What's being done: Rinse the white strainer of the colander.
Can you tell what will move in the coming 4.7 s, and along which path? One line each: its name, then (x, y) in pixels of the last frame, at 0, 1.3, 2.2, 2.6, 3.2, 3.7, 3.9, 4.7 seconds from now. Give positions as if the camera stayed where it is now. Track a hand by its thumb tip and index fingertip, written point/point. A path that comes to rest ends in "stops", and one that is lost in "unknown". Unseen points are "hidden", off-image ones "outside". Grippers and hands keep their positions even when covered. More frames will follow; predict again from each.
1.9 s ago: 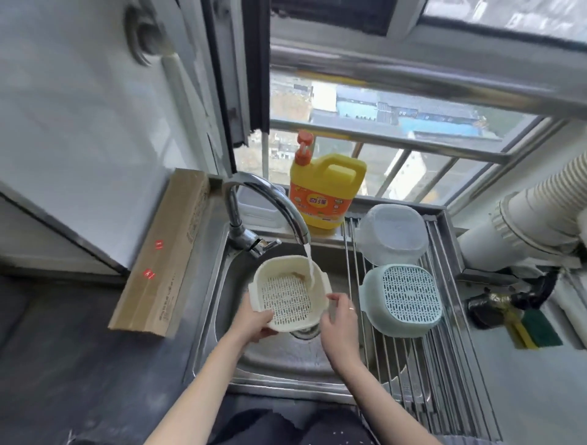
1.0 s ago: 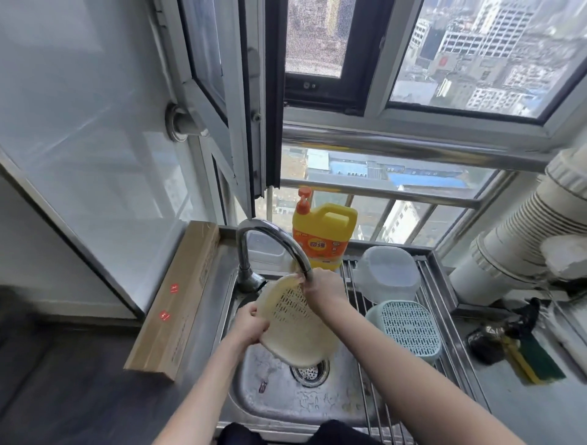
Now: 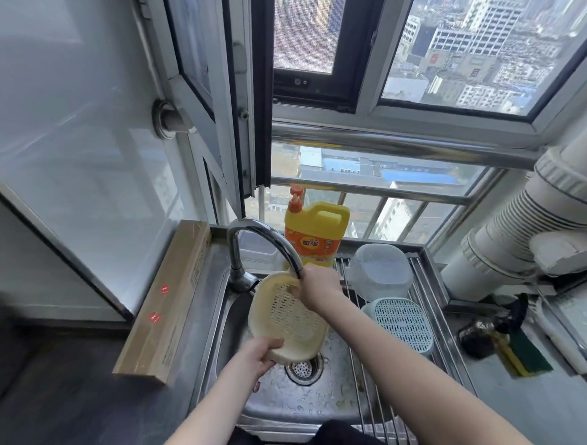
cream-white plastic strainer: (287, 317) (324, 309) (326, 305) (321, 289) (312, 296) (300, 304) stops
left hand: (284, 349)/(282, 338) (298, 313)/(298, 312) (303, 281)/(309, 306) (303, 314)/(309, 314) (293, 309)/(276, 297) (281, 320)/(267, 306) (276, 325)/(263, 312) (282, 323)/(269, 307)
right hand: (290, 281)/(298, 265) (351, 290)/(354, 298) (341, 274)/(339, 264) (349, 287)/(354, 283) (297, 334)/(298, 309) (313, 330)/(308, 296) (303, 351)/(286, 323) (304, 324)/(300, 298)

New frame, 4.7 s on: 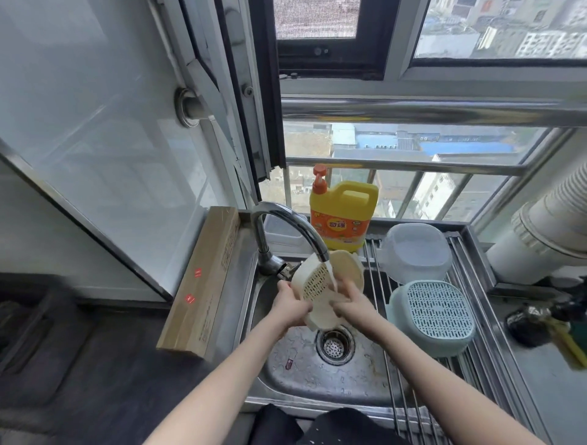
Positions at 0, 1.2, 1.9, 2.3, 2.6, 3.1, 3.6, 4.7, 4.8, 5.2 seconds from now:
cream-white plastic strainer: (326, 289) (332, 298) (316, 296) (317, 302) (334, 306) (342, 301) (328, 295) (326, 306) (333, 305) (341, 293)
left hand: (308, 305)/(295, 290) (302, 269)/(306, 284) (290, 277)/(302, 295) (280, 285)/(312, 306) (307, 289)/(323, 310) (328, 270)/(336, 273) (298, 294)/(317, 298) (300, 322)/(305, 308) (308, 316)/(309, 298) (303, 305)/(293, 287)
right hand: (331, 306)/(327, 281) (353, 267)/(340, 283) (334, 259)/(324, 252) (338, 262)/(329, 261) (365, 273)/(361, 273) (361, 305)/(346, 304) (360, 262)/(346, 276) (363, 296)/(365, 288) (369, 304)/(370, 295) (371, 302)/(369, 288)

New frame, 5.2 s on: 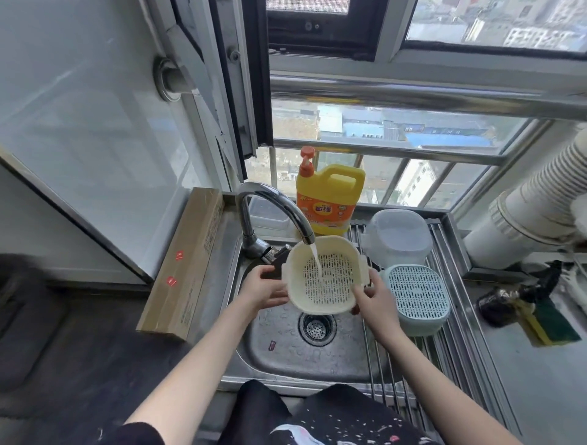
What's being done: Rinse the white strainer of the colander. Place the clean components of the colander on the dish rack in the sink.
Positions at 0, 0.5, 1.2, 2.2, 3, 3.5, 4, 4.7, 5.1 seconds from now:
cream-white plastic strainer: (326, 275) (325, 283) (283, 289) (269, 289) (269, 287) (309, 314) (312, 304) (323, 293) (324, 295)
left hand: (287, 287)/(278, 270) (287, 285)/(288, 285) (261, 287)/(252, 303) (255, 334)/(258, 322) (246, 322)/(250, 311) (278, 307)/(278, 328) (281, 287)/(288, 293) (300, 281)/(293, 282) (302, 280)/(290, 281)
right hand: (354, 284)/(352, 270) (358, 277)/(355, 281) (316, 283)/(321, 271) (289, 250)/(280, 251) (271, 234)/(280, 234) (319, 295)/(318, 310) (334, 316)/(336, 286) (346, 296)/(352, 282) (350, 302)/(361, 289)

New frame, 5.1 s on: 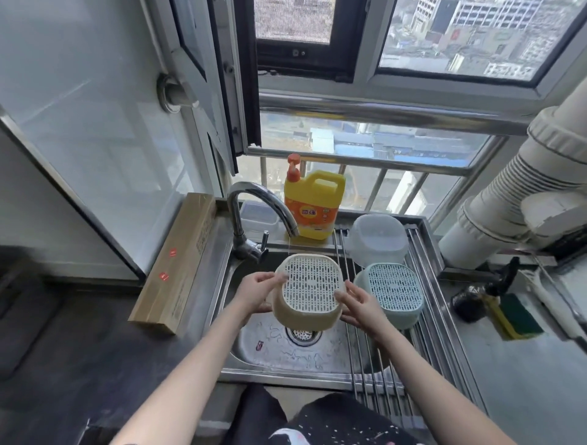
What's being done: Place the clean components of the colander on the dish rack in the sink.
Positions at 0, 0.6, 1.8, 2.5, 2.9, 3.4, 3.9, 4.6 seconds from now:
cream-white plastic strainer: (308, 290) (307, 290) (347, 320) (393, 364) (389, 360) stops
mint-green plastic strainer: (391, 294) (391, 294) (391, 294) (391, 294) (391, 294) (375, 284) stops
left hand: (287, 273)/(277, 276) (287, 276)/(274, 277) (324, 314)/(319, 318) (377, 356)/(360, 354) (390, 311)/(347, 293) (383, 300)/(344, 280) (390, 313)/(362, 269) (384, 310)/(353, 277)
right hand: (332, 293)/(343, 284) (330, 288)/(338, 286) (363, 306)/(370, 307) (416, 357)/(421, 351) (426, 313)/(446, 302) (396, 298)/(409, 285) (375, 243)/(377, 228) (410, 305)/(422, 285)

